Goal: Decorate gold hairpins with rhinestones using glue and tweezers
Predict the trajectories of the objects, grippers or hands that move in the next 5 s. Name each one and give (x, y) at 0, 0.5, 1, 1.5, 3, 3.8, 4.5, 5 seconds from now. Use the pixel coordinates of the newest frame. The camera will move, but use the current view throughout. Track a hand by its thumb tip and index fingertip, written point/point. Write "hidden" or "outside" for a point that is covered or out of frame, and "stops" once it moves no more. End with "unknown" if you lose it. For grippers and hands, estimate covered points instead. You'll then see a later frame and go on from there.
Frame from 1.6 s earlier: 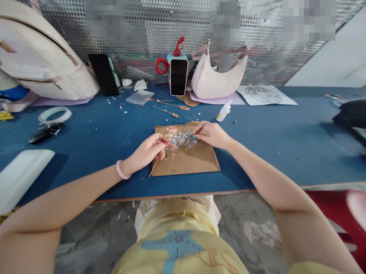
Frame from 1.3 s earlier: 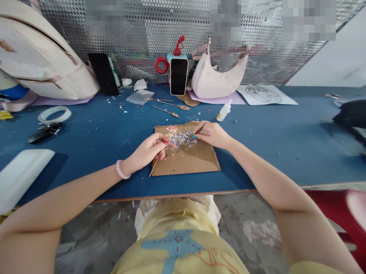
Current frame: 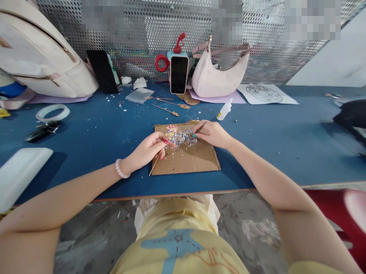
gold hairpin with pink flower ornament: (164, 146) (164, 146) (164, 146) (164, 146) (165, 146) (156, 130) stops
metal tweezers: (198, 129) (199, 130) (198, 129) (198, 129) (203, 121) (190, 120) stops
left hand: (168, 142)/(166, 142) (168, 142)/(166, 142) (168, 142)/(166, 142) (168, 142)/(166, 142) (169, 141)/(166, 140) (156, 128)/(155, 129) stops
right hand: (195, 134)/(196, 140) (195, 134)/(195, 139) (195, 134)/(194, 138) (195, 133)/(194, 136) (194, 126)/(194, 125) (183, 124)/(183, 123) (185, 124)/(184, 126) (186, 123)/(184, 124)

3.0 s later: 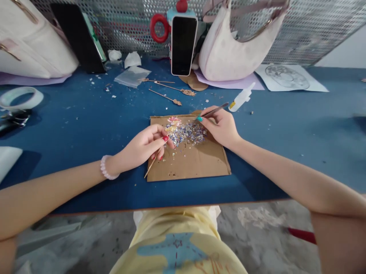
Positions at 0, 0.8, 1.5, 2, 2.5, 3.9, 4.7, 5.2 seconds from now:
gold hairpin with pink flower ornament: (163, 145) (152, 123) (152, 123) (152, 123) stops
metal tweezers: (212, 113) (195, 111) (196, 114) (196, 113) (196, 115) (196, 113) stops
left hand: (168, 139)/(165, 138) (152, 121)/(151, 122) (153, 120)/(152, 123) (154, 122)/(154, 123) (154, 122)/(155, 124) stops
right hand: (200, 118)/(200, 117) (186, 115)/(186, 115) (189, 115)/(187, 119) (191, 114)/(188, 116) (190, 118)/(187, 119) (189, 115)/(186, 118) stops

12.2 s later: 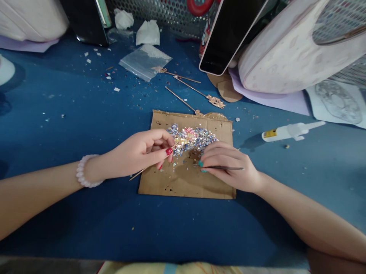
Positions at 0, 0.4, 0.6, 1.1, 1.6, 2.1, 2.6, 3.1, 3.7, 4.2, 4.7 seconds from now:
gold hairpin with pink flower ornament: (169, 151) (169, 151) (170, 151) (169, 151) (169, 151) (169, 161) stops
left hand: (169, 150)/(172, 149) (169, 151)/(172, 150) (169, 152)/(172, 150) (169, 151)/(172, 150) (169, 151)/(171, 149) (171, 162)/(176, 155) stops

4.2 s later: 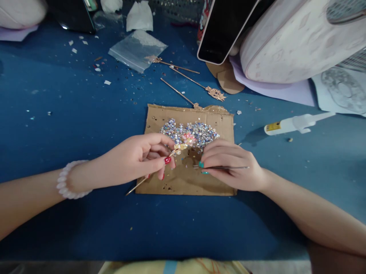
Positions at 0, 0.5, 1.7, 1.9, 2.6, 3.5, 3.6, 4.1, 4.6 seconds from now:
gold hairpin with pink flower ornament: (167, 159) (167, 159) (171, 176) stops
metal tweezers: (221, 167) (221, 168) (232, 179) (227, 181) (227, 184) (226, 184) (228, 185) (228, 184) (225, 186)
left hand: (168, 162)/(173, 153) (169, 162)/(174, 152) (175, 179)/(183, 170) (175, 178)/(183, 170) (175, 180)/(183, 169) (173, 180)/(184, 168) (173, 178)/(184, 168) stops
right hand: (203, 168)/(204, 170) (204, 169)/(203, 170) (203, 176)/(200, 177) (200, 178)/(198, 180) (199, 178)/(197, 177) (198, 181)/(198, 179) stops

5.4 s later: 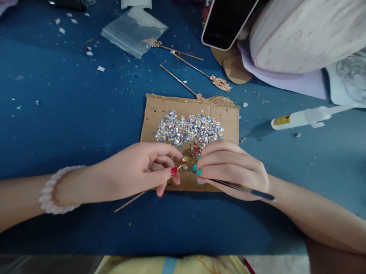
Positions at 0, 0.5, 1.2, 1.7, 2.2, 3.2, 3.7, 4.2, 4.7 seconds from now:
gold hairpin with pink flower ornament: (170, 173) (170, 173) (170, 174) (170, 173) (170, 174) (170, 173) (170, 173) (165, 178) (164, 179)
metal tweezers: (230, 185) (234, 182) (233, 182) (231, 182) (232, 182) (233, 186) (240, 182) (230, 197) (230, 199)
left hand: (175, 171)/(184, 166) (176, 174)/(183, 166) (175, 175)/(184, 167) (176, 173)/(184, 166) (178, 171)/(184, 166) (177, 172)/(184, 167) (173, 175)/(174, 169) (180, 179)/(181, 181) (174, 179)/(179, 185)
right hand: (200, 180)/(199, 179) (198, 178)/(203, 175) (198, 178)/(203, 175) (198, 179)/(201, 177) (199, 179)/(200, 177) (198, 179)/(201, 179) (198, 184)/(205, 177) (189, 195)/(198, 185) (192, 195)/(200, 186)

